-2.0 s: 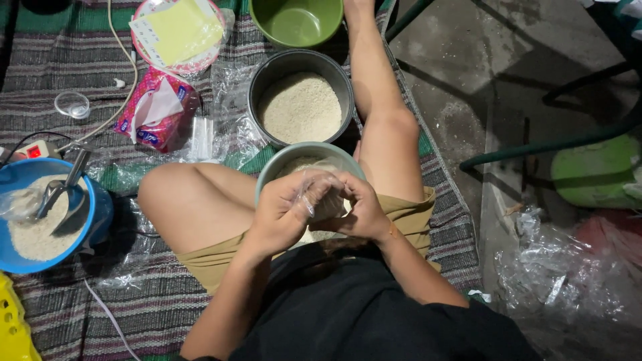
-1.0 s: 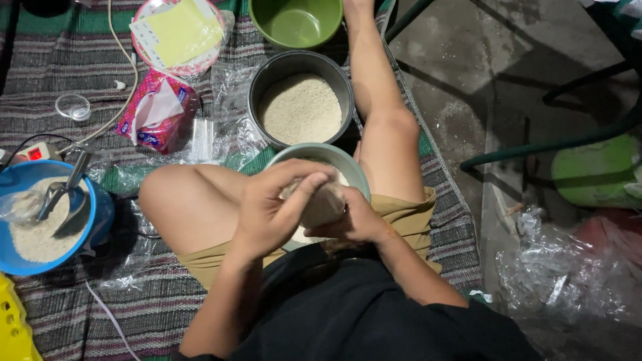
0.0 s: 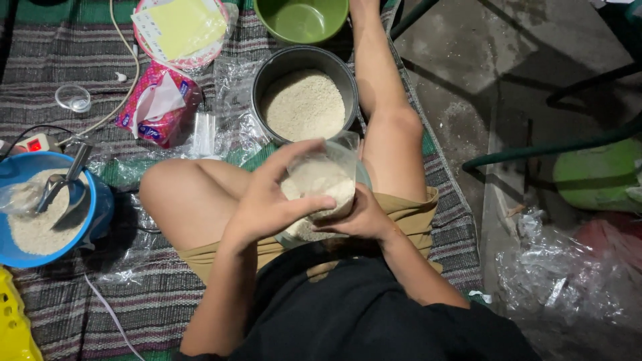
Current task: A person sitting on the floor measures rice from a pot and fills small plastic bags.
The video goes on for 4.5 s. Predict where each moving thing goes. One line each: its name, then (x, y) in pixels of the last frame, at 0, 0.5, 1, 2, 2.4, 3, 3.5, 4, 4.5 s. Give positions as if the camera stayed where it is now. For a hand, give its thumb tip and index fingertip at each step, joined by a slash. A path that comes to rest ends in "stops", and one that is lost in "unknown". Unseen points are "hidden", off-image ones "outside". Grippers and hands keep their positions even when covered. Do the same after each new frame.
clear plastic rice bag: (321, 183) (325, 200) (323, 202) (321, 203) (320, 201) (304, 187) (299, 181) (297, 177) (289, 175)
left hand: (335, 207)/(320, 142) (334, 169)/(346, 163) (325, 163)/(341, 169) (325, 163)/(339, 175) (311, 149)/(327, 157) (263, 133)/(282, 138) (254, 129)/(272, 133) (240, 131)/(260, 132) (224, 134)/(244, 132)
right hand: (317, 230)/(323, 198) (315, 242)/(318, 203) (322, 244)/(313, 205) (320, 229)/(316, 199) (320, 230)/(317, 200) (329, 215)/(321, 177) (326, 201)/(317, 187) (311, 213)/(304, 211) (323, 197)/(319, 217)

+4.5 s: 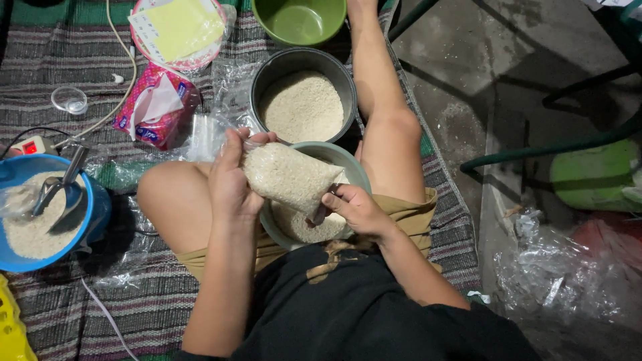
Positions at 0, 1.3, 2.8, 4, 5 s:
clear plastic rice bag: (288, 174) (323, 166) (314, 10) (326, 17) (326, 17)
clear plastic rice bag: hidden hidden hidden (243, 123) (320, 135)
left hand: (223, 133)/(243, 132) (326, 149)/(341, 143) (210, 106)/(218, 106) (260, 141)/(239, 119) (301, 146)/(305, 144)
right hand: (322, 196)/(318, 216) (318, 182)/(323, 172) outside/(344, 4) (329, 134)/(335, 151) (374, 166)/(329, 129)

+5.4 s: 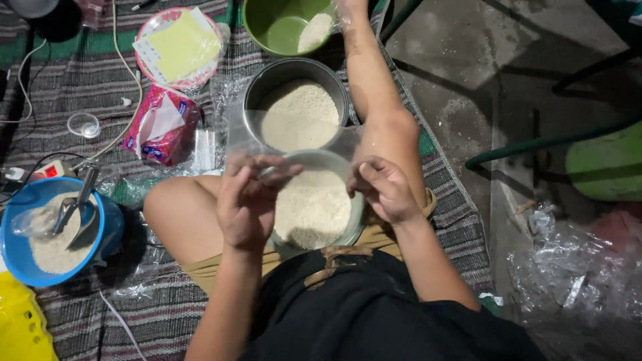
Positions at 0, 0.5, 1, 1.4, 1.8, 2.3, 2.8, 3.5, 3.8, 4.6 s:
clear plastic rice bag: (296, 145) (320, 165) (309, 175) (304, 183) (307, 212) (279, 194) (273, 196) (280, 197) stops
small clear measuring cup: hidden hidden hidden hidden hidden hidden (334, 212) (335, 208) (327, 184) (316, 205)
left hand: (241, 168)/(248, 169) (306, 188)/(282, 174) (310, 192)/(303, 197) (306, 217)/(291, 194) (320, 227)/(296, 181) (284, 208)/(262, 159) (283, 212)/(258, 157) (292, 220)/(268, 156) (292, 219)/(268, 155) (295, 220)/(274, 158)
right hand: (364, 166)/(359, 168) (334, 197)/(346, 191) (325, 205)/(337, 205) (333, 184)/(335, 180) (320, 201)/(318, 183) (335, 176)/(332, 159) (334, 218)/(324, 205) (336, 222)/(335, 211) (322, 194)/(322, 183) (310, 223)/(310, 205)

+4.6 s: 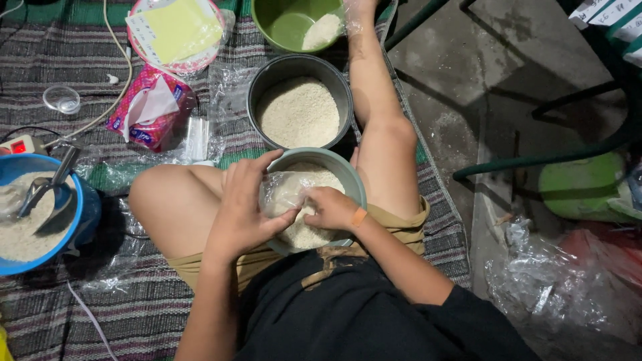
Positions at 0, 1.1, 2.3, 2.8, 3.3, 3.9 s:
clear plastic rice bag: (285, 193) (316, 190) (321, 196) (321, 194) (314, 203) (310, 202)
small clear measuring cup: (309, 204) (369, 172) (350, 183) (343, 185) (328, 186) (321, 186)
left hand: (296, 216)/(282, 151) (328, 203)/(301, 152) (337, 203)/(326, 164) (336, 210)/(315, 163) (332, 204)/(317, 179) (331, 205)/(314, 182)
right hand: (304, 220)/(305, 203) (382, 162)/(384, 158) (363, 171)/(365, 169) (337, 185)/(348, 169) (318, 192)/(328, 177) (317, 200)/(327, 186)

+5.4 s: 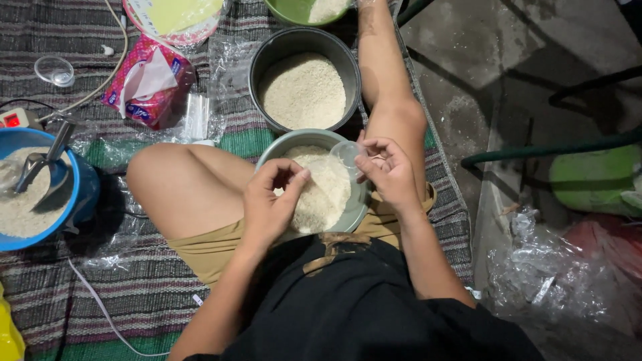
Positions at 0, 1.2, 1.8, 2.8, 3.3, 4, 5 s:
clear plastic rice bag: (311, 196) (296, 188) (297, 189) (297, 188) (300, 202) (291, 200) (298, 194)
small clear measuring cup: (347, 160) (323, 177) (319, 193) (327, 185) (315, 166) (313, 185) (326, 187)
left hand: (309, 173)/(304, 174) (284, 172)/(287, 169) (284, 168)/(286, 162) (308, 188)/(278, 173) (286, 186)/(288, 200) (269, 176)/(271, 192) (276, 171)/(277, 189)
right hand: (355, 158)/(364, 142) (319, 178)/(313, 166) (306, 202)/(296, 182) (327, 193)/(328, 187) (311, 179)/(302, 160) (312, 194)/(301, 178) (323, 194)/(315, 181)

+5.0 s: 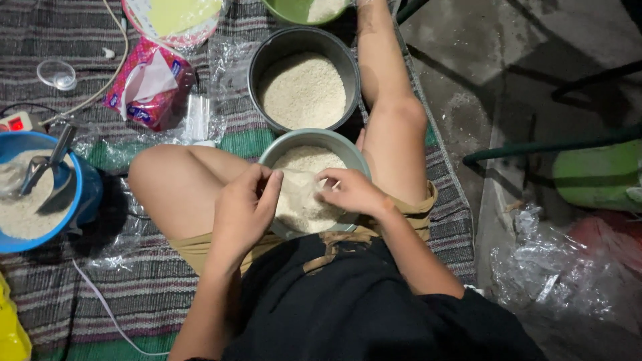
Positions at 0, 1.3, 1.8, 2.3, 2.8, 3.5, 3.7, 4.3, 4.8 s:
clear plastic rice bag: (297, 196) (312, 199) (311, 199) (305, 193) (296, 177) stops
small clear measuring cup: (326, 188) (337, 158) (325, 167) (319, 173) (350, 163) (325, 185) (324, 185) (326, 174) (328, 197)
left hand: (274, 174)/(276, 191) (304, 167)/(299, 185) (301, 167)/(296, 185) (295, 171)/(291, 186) (268, 165)/(269, 182) (273, 167)/(273, 185) stops
right hand: (323, 195)/(315, 182) (331, 169)/(346, 143) (314, 184)/(331, 157) (312, 192)/(319, 171) (347, 165)/(342, 145) (331, 204)/(316, 178) (332, 202)/(321, 172) (326, 181)/(320, 164) (326, 208)/(324, 195)

